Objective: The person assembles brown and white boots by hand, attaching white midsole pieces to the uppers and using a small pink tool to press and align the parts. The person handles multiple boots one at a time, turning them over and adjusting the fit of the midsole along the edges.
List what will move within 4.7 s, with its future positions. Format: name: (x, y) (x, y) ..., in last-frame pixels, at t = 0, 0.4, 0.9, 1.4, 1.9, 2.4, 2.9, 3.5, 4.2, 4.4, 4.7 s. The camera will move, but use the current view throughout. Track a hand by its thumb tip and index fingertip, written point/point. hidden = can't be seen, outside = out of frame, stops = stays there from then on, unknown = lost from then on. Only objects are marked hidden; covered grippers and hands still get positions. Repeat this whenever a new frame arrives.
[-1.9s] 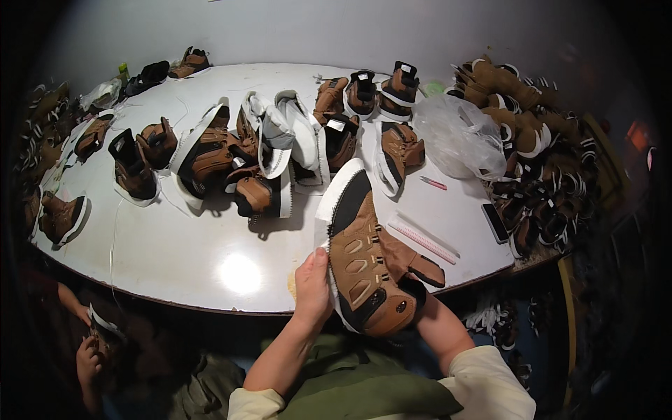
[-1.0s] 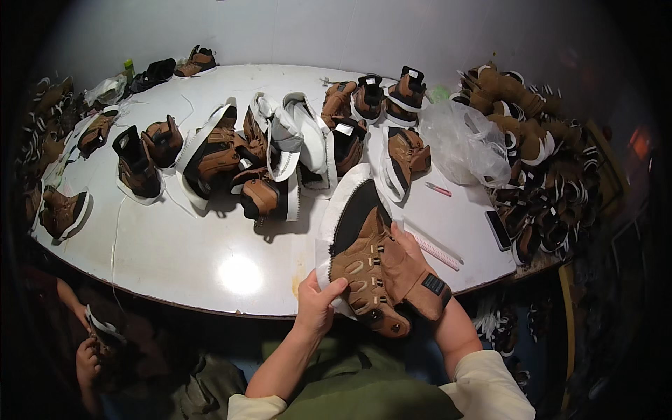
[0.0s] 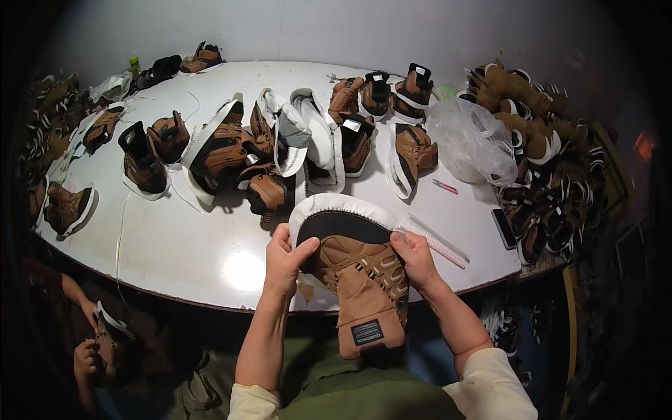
brown and black boot upper with white edging: (355, 271) (355, 275) (363, 275) (379, 272) (399, 263) (397, 259) (393, 252) (381, 259) (380, 264) (361, 273) (355, 274)
left hand: (317, 239)/(305, 228) (322, 240)/(308, 230) (331, 243)/(316, 232) (348, 231)/(348, 213) (360, 254)/(363, 233) (351, 247)/(353, 227) (349, 240)/(344, 217) (340, 239)/(336, 232) (329, 243)/(328, 242) (316, 247)/(316, 247) (313, 244)/(312, 244)
right hand: (391, 233)/(378, 242) (402, 241)/(392, 256) (408, 244)/(399, 262) (411, 231)/(400, 225) (424, 219)/(416, 216) (421, 216)/(414, 213) (411, 212)/(403, 212) (390, 220)/(380, 222) (397, 225)/(386, 227) (454, 233)/(453, 231) (454, 208)/(457, 199)

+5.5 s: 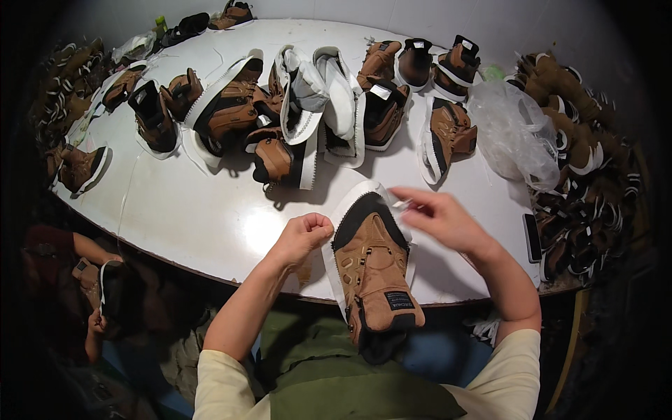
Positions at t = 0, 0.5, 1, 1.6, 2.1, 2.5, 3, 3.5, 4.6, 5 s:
brown and black boot upper with white edging: (374, 271) (375, 276) (376, 275) (374, 273) (375, 276) (374, 275) (375, 271) (375, 273) (386, 245) (384, 256)
small pink thread snips: (404, 206) (353, 231) (348, 230) (344, 229) (344, 229) (362, 210) (457, 193) (465, 203) stops
left hand: (331, 227)/(330, 230) (333, 228)/(332, 231) (333, 228)/(332, 231) (334, 230)/(334, 230) (337, 228)/(337, 230) (338, 227)/(339, 228) (337, 224)/(337, 226) (334, 226)/(333, 223) (343, 321)/(361, 301) (350, 322)/(360, 302)
right hand: (407, 212)/(395, 193) (362, 241)/(366, 229) (358, 236)/(360, 231) (351, 234)/(354, 228) (355, 231)/(352, 223) (374, 210)/(372, 197) (457, 195)/(461, 188) (406, 261)/(403, 248) (419, 234)/(403, 221) (422, 233)/(398, 228)

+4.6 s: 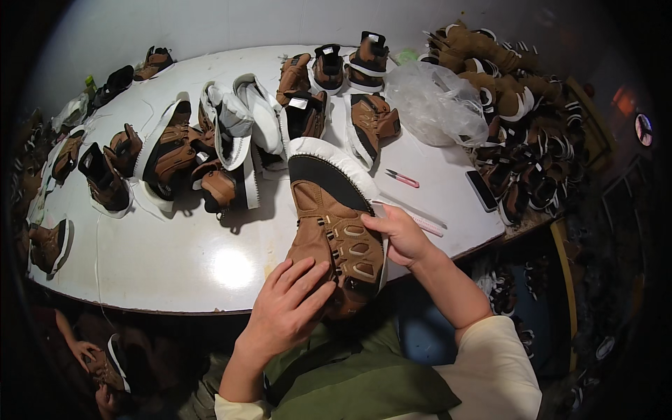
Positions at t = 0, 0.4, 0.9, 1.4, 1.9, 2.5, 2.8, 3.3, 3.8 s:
brown and black boot upper with white edging: (336, 231) (338, 242) (345, 249) (341, 258) (333, 283) (329, 280) stops
left hand: (323, 311)/(330, 285) (329, 309)/(330, 286) (345, 308)/(346, 289) (355, 322)/(349, 300) (322, 248)/(322, 238) (306, 241)/(302, 238) (325, 244)/(319, 233) (307, 239)/(303, 237) (305, 234)/(301, 233)
right hand: (363, 214)/(346, 208) (366, 213)/(344, 215) (377, 205)/(351, 213) (361, 225)/(346, 222) (337, 239)/(320, 234) (337, 233)/(319, 233) (332, 234)/(316, 236) (326, 235)/(312, 241) (354, 208)/(347, 198)

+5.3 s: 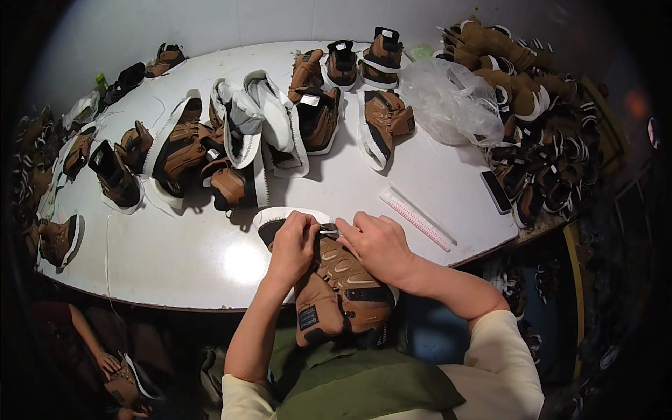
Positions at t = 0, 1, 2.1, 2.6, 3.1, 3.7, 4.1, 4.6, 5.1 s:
brown and black boot upper with white edging: (334, 281) (333, 277) (368, 202) (401, 205) (399, 212) (386, 221) (377, 224) (373, 225) (380, 218)
small pink thread snips: (332, 229) (339, 214) (427, 183) (432, 193) (426, 194) hidden hidden hidden hidden
left hand: (315, 227)/(310, 226) (311, 217)/(308, 217) (301, 255)/(308, 253) (375, 225)/(380, 212) (357, 220)/(378, 210) (346, 216)/(369, 206) (341, 215)/(363, 202) unknown
right hand: (342, 242)/(340, 223) (350, 222)/(352, 207) (413, 187)/(406, 190) (426, 202)/(400, 198) (423, 223)/(398, 217) (395, 237)/(380, 222) (373, 243)/(366, 221) (374, 256)/(371, 229) (379, 246)/(371, 224)

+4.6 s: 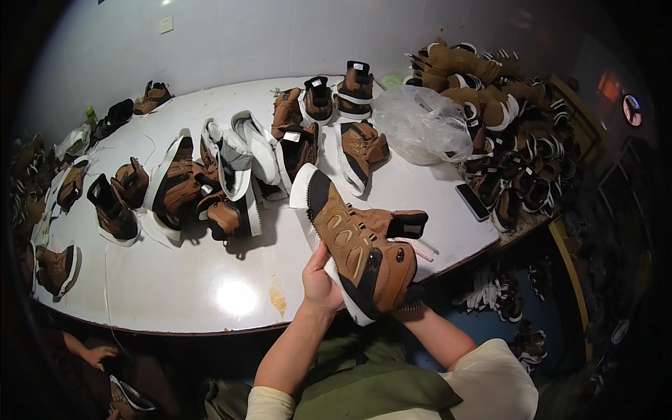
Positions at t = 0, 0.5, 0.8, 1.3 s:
brown and black boot upper with white edging: (357, 244) (362, 236) (368, 234) (356, 229)
right hand: (361, 271)/(356, 248) (364, 262)/(356, 243) (386, 248)/(372, 240) (383, 258)/(372, 259)

